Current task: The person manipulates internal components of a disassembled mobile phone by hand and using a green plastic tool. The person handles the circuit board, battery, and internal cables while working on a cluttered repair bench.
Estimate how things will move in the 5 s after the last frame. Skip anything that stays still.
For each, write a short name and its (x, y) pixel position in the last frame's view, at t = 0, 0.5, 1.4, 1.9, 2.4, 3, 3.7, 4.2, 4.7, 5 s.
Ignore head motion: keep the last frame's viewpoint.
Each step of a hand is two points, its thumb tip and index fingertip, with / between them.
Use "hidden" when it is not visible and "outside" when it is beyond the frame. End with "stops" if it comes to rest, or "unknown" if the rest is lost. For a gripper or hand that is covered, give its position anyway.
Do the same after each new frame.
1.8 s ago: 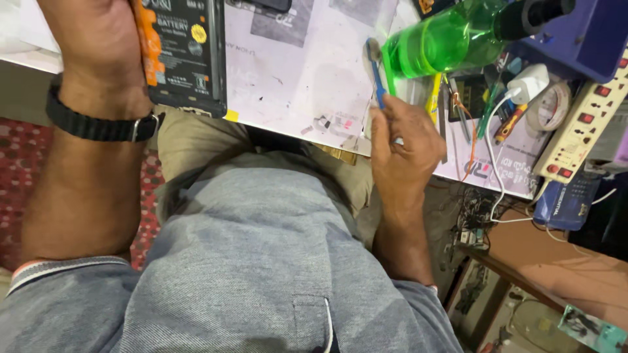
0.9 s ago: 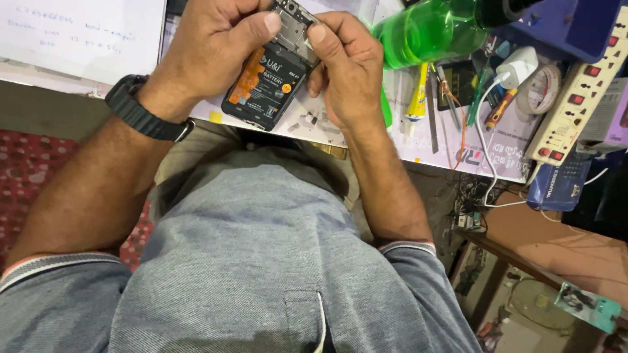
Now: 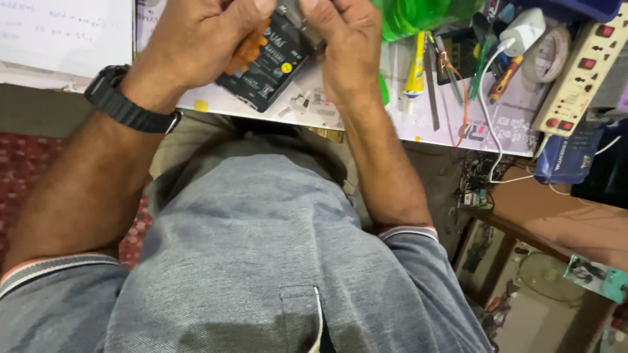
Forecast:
opened phone with battery exposed: (272, 49) (283, 42) (287, 44) (289, 39) (284, 25) (284, 25) (282, 29) (279, 33) (282, 46) (274, 59)
green spray bottle: (432, 10) (432, 10) outside hidden hidden hidden hidden hidden hidden hidden
yellow T7000 glue tube: (415, 67) (415, 67) (415, 67) (415, 67) (415, 67) (435, 26) (425, 78) stops
left hand: outside/(254, 39) (293, 71)/(284, 16) (293, 78)/(287, 33) (282, 68)/(263, 34) (257, 62)/(229, 76) (259, 50)/(230, 64) (270, 76)/outside (258, 77)/(238, 6) (266, 30)/(252, 17) (277, 10)/(278, 17)
right hand: outside/(300, 3) (311, 5)/(302, 24) outside unknown

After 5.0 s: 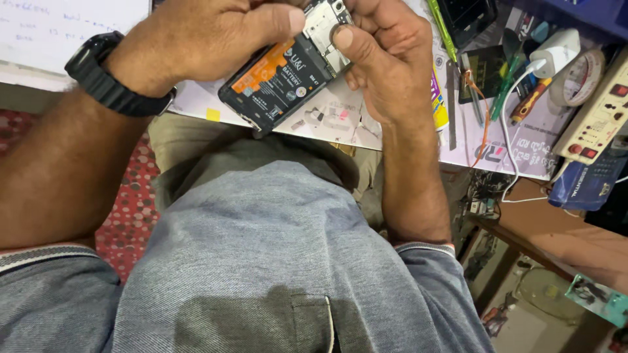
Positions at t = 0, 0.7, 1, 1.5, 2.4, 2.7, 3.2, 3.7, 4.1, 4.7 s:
opened phone with battery exposed: (289, 67) (299, 62) (312, 49) (321, 50) (318, 60) (317, 60) (313, 67) (305, 71) (304, 69) (310, 55)
left hand: (297, 17)/(297, 23) (308, 40)/(297, 33) (311, 27)/(297, 24) (309, 32)/(299, 25) (289, 12)/(315, 28) (290, 10)/(310, 31) (304, 24)/(304, 36) (316, 30)/(284, 40) (318, 25)/(305, 23) (318, 9)/(298, 18)
right hand: (342, 33)/(335, 15) (340, 39)/(343, 13) (344, 67)/(350, 16) (369, 53)/(358, 28) (346, 20)/(338, 3) (345, 21)/(336, 7) (344, 29)/(342, 6) (334, 40)/(335, 18) (327, 38)/(332, 19) (362, 22)/(352, 21)

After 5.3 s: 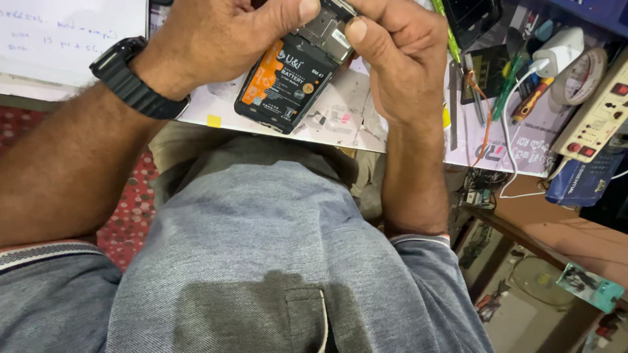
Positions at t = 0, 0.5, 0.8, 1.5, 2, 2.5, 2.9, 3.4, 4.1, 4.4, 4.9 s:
opened phone with battery exposed: (293, 63) (303, 75) (308, 75) (310, 72) (313, 72) (313, 71) (306, 68) (306, 67) (324, 47) stops
left hand: (306, 10)/(295, 17) (310, 11)/(296, 23) (311, 28)/(286, 46) (311, 28)/(275, 34) (313, 31)/(272, 35) (315, 37)/(282, 33) (310, 32)/(281, 28) (299, 33)/(281, 28) unknown
right hand: (357, 28)/(340, 12) (364, 23)/(344, 12) (369, 23)/(348, 5) (335, 43)/outside (339, 43)/(342, 11) (332, 40)/(335, 7) (325, 37)/(329, 7) (371, 44)/(376, 23) (396, 98)/(413, 84) (427, 67)/(441, 53) (426, 17)/(425, 3)

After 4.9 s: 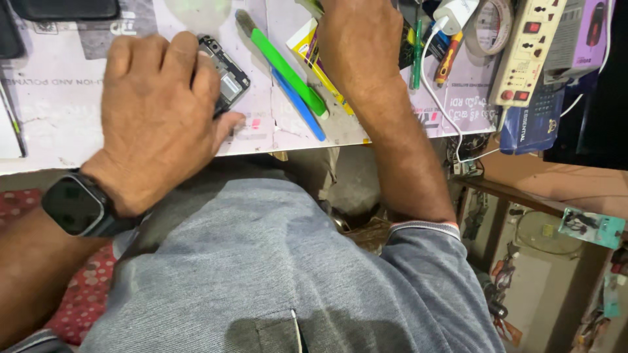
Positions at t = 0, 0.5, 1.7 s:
green plastic tool: (286, 69) (286, 69) (397, 66)
yellow-green screwdriver: (310, 7) hidden (410, 70)
left hand: (235, 117)/(202, 75) (226, 116)/(202, 67) (220, 111)/(195, 73)
right hand: (334, 14)/(329, 0) (350, 43)/(355, 25) (397, 83)/(399, 55)

